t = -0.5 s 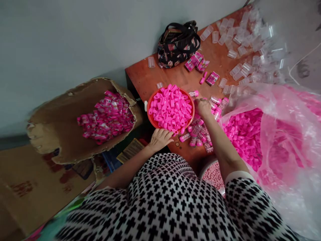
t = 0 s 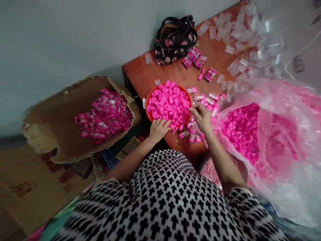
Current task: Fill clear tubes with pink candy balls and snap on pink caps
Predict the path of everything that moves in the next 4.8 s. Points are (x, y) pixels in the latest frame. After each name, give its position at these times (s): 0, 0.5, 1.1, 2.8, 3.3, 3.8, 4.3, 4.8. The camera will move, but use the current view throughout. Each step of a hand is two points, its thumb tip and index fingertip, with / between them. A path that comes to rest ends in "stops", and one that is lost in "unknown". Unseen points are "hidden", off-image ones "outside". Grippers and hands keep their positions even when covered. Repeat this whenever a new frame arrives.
red bowl of pink caps: (169, 105) (170, 107) (170, 107) hidden hidden (92, 121) stops
pile of filled pink-capped candy tubes: (203, 119) (203, 119) (203, 122) (195, 113) (195, 115) (197, 114) (198, 112) (191, 100)
right hand: (189, 111)/(190, 111) (173, 130)/(177, 128) (183, 134)/(186, 131) (175, 98)/(177, 99) (195, 75)/(199, 77) (202, 121)/(201, 124) (206, 135)/(212, 131) (193, 120)/(201, 115)

